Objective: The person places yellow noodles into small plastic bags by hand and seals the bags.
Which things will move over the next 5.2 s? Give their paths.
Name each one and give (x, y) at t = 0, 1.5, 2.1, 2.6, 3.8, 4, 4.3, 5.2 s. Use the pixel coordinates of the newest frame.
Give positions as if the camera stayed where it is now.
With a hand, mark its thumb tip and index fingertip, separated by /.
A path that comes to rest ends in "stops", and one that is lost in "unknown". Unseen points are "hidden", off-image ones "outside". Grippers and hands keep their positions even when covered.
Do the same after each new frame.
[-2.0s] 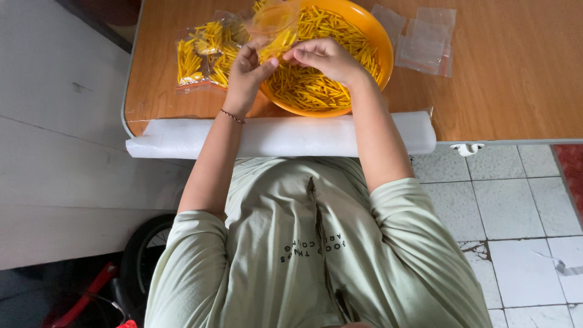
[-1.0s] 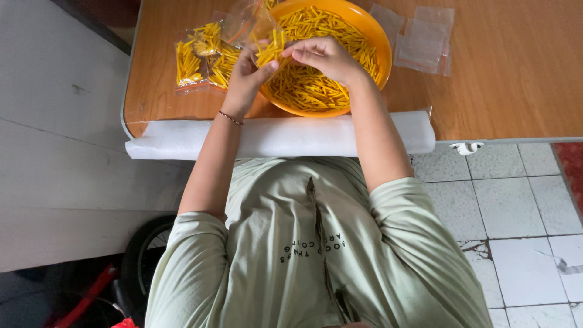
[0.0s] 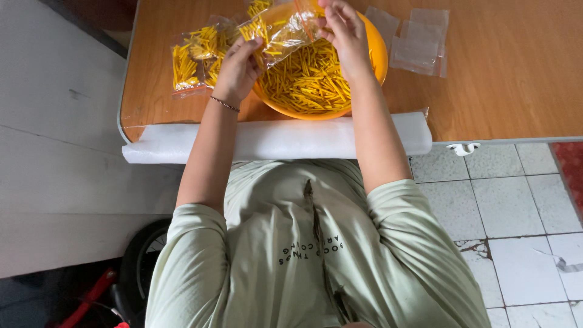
small clear zip bag of yellow noodles: (282, 33) (280, 48) (279, 51) (279, 47) (280, 50) (280, 52) (279, 56) (281, 58)
left hand: (261, 40)/(244, 54) (265, 47)/(264, 44) (264, 46)/(264, 45) (263, 47)/(262, 44) (266, 51)/(266, 45) (269, 55)/(271, 46) (272, 57)/(274, 50) (274, 61)/(273, 63)
right hand: (326, 13)/(320, 9) (297, 46)/(291, 32) (288, 68)/(283, 59) (289, 52)/(287, 51) (295, 38)/(295, 37) (297, 35)/(296, 34) (295, 41)/(294, 39) (297, 33)/(292, 27)

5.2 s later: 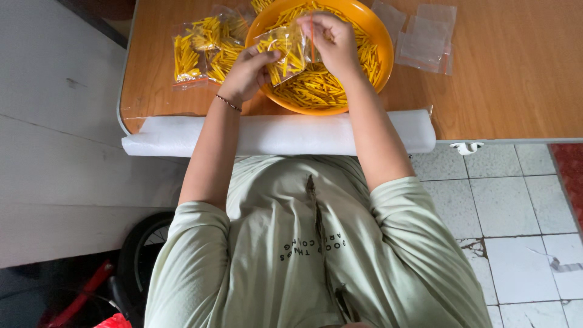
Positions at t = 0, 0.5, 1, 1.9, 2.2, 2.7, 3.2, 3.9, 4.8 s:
small clear zip bag of yellow noodles: (286, 52) (266, 23) (262, 25) (251, 26) (250, 27) (257, 31) (259, 31) (267, 38) (268, 38)
left hand: (278, 55)/(277, 57) (266, 40)/(259, 37) (272, 46)/(266, 39) (272, 43)/(268, 32) (267, 39)/(261, 35) (264, 44)/(261, 24) (262, 46)/(258, 24) (250, 55)/(262, 30) (252, 56)/(263, 33)
right hand: (303, 26)/(298, 20) (323, 11)/(315, 14) (294, 55)/(283, 54) (292, 51)/(281, 38) (292, 64)/(290, 58) (292, 76)/(293, 76) (292, 73)/(293, 76) (291, 71)/(309, 82) (304, 48)/(300, 43)

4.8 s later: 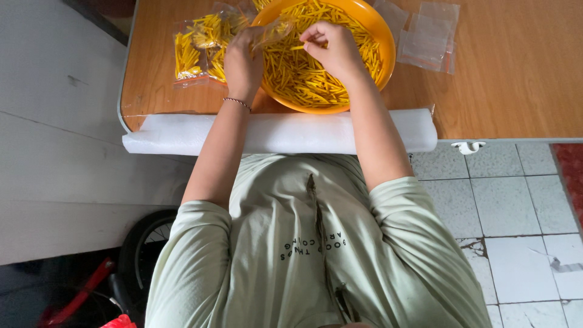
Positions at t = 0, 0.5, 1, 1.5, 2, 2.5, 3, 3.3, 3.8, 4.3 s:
small clear zip bag of yellow noodles: (269, 35) (270, 35) (273, 39) (275, 35) (275, 41) (278, 34) (259, 25) (267, 21) (272, 28) (282, 36)
yellow noodle stick: (300, 47) (305, 19) (288, 34) (294, 24) hidden hidden hidden hidden hidden hidden
left hand: (252, 53)/(264, 30) (251, 57)/(264, 31) (256, 58)/(268, 34) (257, 57)/(266, 32) (256, 56)/(267, 30) (268, 50)/(267, 36) (275, 43)/(270, 31) (274, 46)/(264, 34) (259, 41)/(260, 40) (264, 41)/(256, 40)
right hand: (305, 45)/(301, 40) (313, 21)/(316, 13) (299, 35)/(297, 31) (304, 26)/(303, 15) (296, 37)/(298, 12) (310, 20)/outside (296, 42)/(285, 50) (296, 42)/(285, 41) (303, 34)/(299, 33) (307, 33)/(298, 25)

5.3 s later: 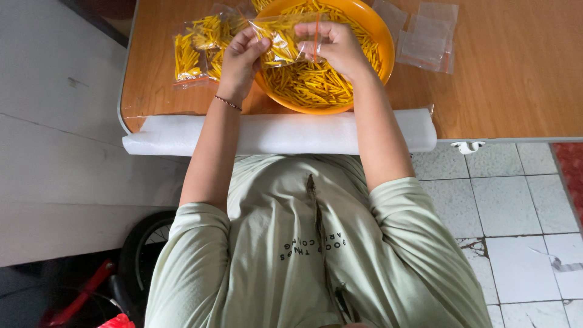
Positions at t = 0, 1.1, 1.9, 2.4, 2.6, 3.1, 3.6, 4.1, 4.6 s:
small clear zip bag of yellow noodles: (286, 40) (286, 62) (287, 64) (279, 50) (279, 50) (281, 51) (281, 51) (281, 53) (282, 60)
yellow noodle stick: hidden hidden hidden hidden hidden hidden hidden (303, 32) (294, 54)
left hand: (269, 42)/(264, 30) (302, 79)/(278, 21) (300, 84)/(285, 37) (290, 61)/(271, 33) (292, 63)/(271, 29) (297, 65)/(273, 31) (296, 65)/(272, 30) (298, 68)/(272, 28) (299, 76)/(277, 31)
right hand: (298, 48)/(296, 30) (293, 74)/(282, 51) (295, 66)/(286, 45) (301, 53)/(298, 52) (295, 75)/(292, 67) (295, 79)/(298, 78) (298, 68)/(301, 69) (309, 28)/(308, 27) (304, 51)/(306, 53)

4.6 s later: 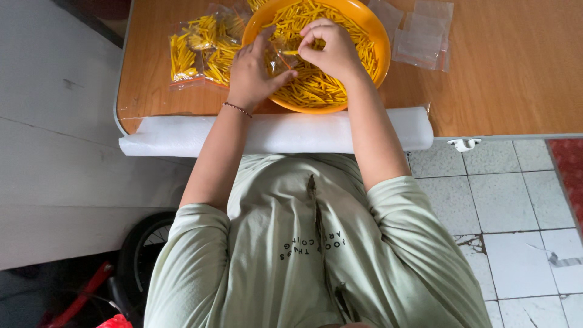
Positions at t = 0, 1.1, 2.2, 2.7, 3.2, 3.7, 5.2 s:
small clear zip bag of yellow noodles: (278, 58) (277, 55) (276, 54) (277, 55) (278, 57) (278, 60) (261, 46)
yellow noodle stick: hidden hidden hidden (300, 59) (285, 51) (282, 59) hidden
left hand: (295, 74)/(273, 30) (295, 68)/(271, 30) (293, 67)/(270, 30) (294, 69)/(271, 30) (296, 72)/(273, 30) (296, 73)/(275, 32) (282, 50)/(252, 14)
right hand: (300, 49)/(302, 52) (294, 80)/(299, 69) (297, 70)/(295, 67) (299, 45)/(297, 45) (292, 39)/(292, 34) (286, 49)/(285, 45) (301, 79)/(306, 75)

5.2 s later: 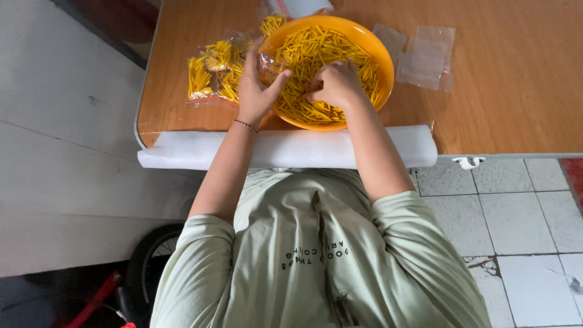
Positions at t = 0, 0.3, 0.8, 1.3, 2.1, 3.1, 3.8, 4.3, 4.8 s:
small clear zip bag of yellow noodles: (270, 67) (272, 62) (273, 66) (272, 68) (278, 71) (281, 73) (282, 78) (284, 78) (281, 73)
yellow noodle stick: hidden hidden hidden hidden (301, 76) (300, 65) (287, 80) hidden hidden
left hand: (289, 71)/(262, 38) (289, 73)/(266, 41) (290, 77)/(270, 43) (288, 78)/(268, 45) (293, 82)/(273, 50) (296, 84)/(275, 50) (299, 88)/(283, 55) (299, 90)/(284, 57) (297, 85)/(280, 53)
right hand: (306, 97)/(311, 93) (310, 102)/(312, 95) (309, 101)/(314, 98) (312, 100)/(314, 98) (309, 80)/(310, 80) (307, 68)/(306, 63) (294, 78)/(291, 74) (297, 73)/(292, 68) (306, 97)/(310, 91)

